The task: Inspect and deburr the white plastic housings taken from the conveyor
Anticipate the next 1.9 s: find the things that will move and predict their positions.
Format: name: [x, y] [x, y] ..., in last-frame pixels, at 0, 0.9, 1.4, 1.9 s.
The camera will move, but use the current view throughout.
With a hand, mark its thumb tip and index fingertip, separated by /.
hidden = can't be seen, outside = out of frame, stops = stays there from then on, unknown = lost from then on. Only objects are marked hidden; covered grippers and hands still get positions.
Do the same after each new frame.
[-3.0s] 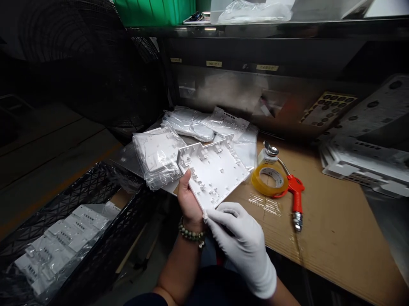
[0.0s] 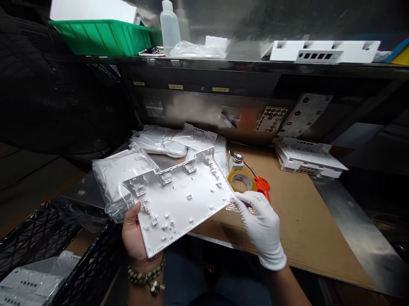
white plastic housing: [180, 201] [196, 219] [189, 218] [192, 207]
small white wiping pad: [232, 197] [249, 174] [189, 177] hidden
left hand: [139, 201]/[145, 181] [169, 210]/[170, 190] [179, 208]/[174, 186] [140, 195]/[170, 183]
right hand: [237, 199]/[235, 194] [249, 175]/[250, 171] [193, 183]/[189, 175] [240, 180]/[246, 182]

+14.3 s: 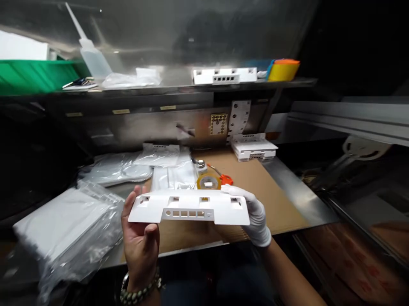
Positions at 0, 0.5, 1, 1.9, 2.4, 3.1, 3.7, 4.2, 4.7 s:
white plastic housing: [189, 208] [190, 210] [208, 215] [200, 207] [195, 214] [207, 215] [164, 221] [162, 219] [158, 207]
small white wiping pad: [208, 184] [208, 184] [208, 184] [208, 184] [208, 184] [208, 184] [205, 182] [200, 163] [192, 171]
left hand: [152, 221]/[134, 195] [158, 225]/[126, 201] [136, 216]/[165, 198] [153, 231]/[161, 209] [150, 215]/[156, 211] [155, 237]/[170, 232] [127, 235]/[133, 216] [133, 233]/[141, 210] [133, 218]/[145, 199]

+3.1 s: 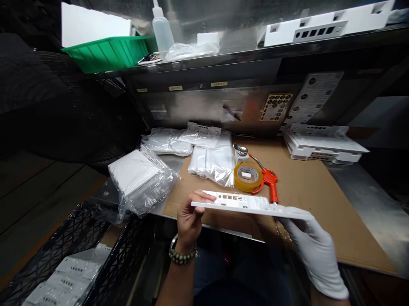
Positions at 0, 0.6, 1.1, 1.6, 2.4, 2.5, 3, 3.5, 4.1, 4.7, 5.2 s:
white plastic housing: [246, 205] [200, 195] [199, 193] [198, 181] [202, 183] [200, 185] [194, 191] [197, 195] [212, 207] [230, 215] [228, 217]
small white wiping pad: [246, 175] [244, 171] [242, 149] [233, 155] [186, 220] [206, 210] [246, 191] [255, 187] [253, 171] [228, 170] [210, 174]
left hand: [196, 206]/[207, 207] [171, 196]/[177, 182] [176, 196]/[182, 180] [177, 184]/[187, 171] [184, 191]/[187, 171] [176, 193]/[180, 175] [159, 202]/[161, 176] [163, 204]/[166, 176] [182, 219]/[190, 182] [210, 223]/[214, 184] [210, 223]/[214, 183]
right hand: [280, 219]/[282, 212] [245, 173]/[247, 172] [245, 148]/[244, 148] [235, 152]/[235, 152] [192, 220]/[189, 219] [212, 209]/[208, 208] [250, 195]/[247, 192] [258, 188]/[256, 185] [259, 173]/[257, 170] [231, 176]/[228, 171] [217, 177]/[212, 175]

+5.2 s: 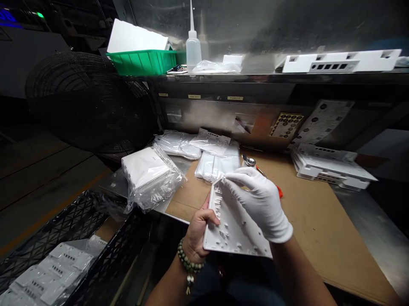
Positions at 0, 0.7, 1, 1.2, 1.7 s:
white plastic housing: [235, 221] [220, 203] [213, 202] [212, 200] [207, 203]
red air blow gun: [279, 192] [279, 192] [279, 192] [279, 192] [290, 194]
left hand: [218, 224]/[224, 188] [176, 191]/[198, 178] [174, 193]/[195, 176] [173, 193]/[193, 174] [169, 200]/[189, 177]
right hand: [230, 180]/[225, 179] [252, 184]/[253, 190] [266, 189]/[261, 187] [271, 190]/[266, 188] [285, 206]/[287, 203]

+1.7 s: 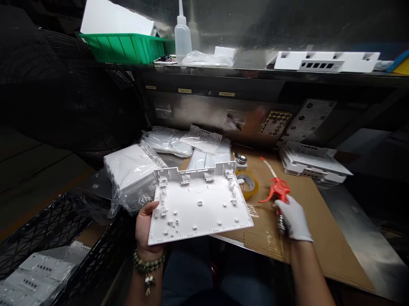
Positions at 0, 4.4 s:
white plastic housing: [199, 203] [275, 215]
red air blow gun: [279, 190] [235, 217]
left hand: [158, 202]/[179, 176] [215, 167]/[213, 165]
right hand: [274, 203]/[276, 200] [308, 224]/[299, 218]

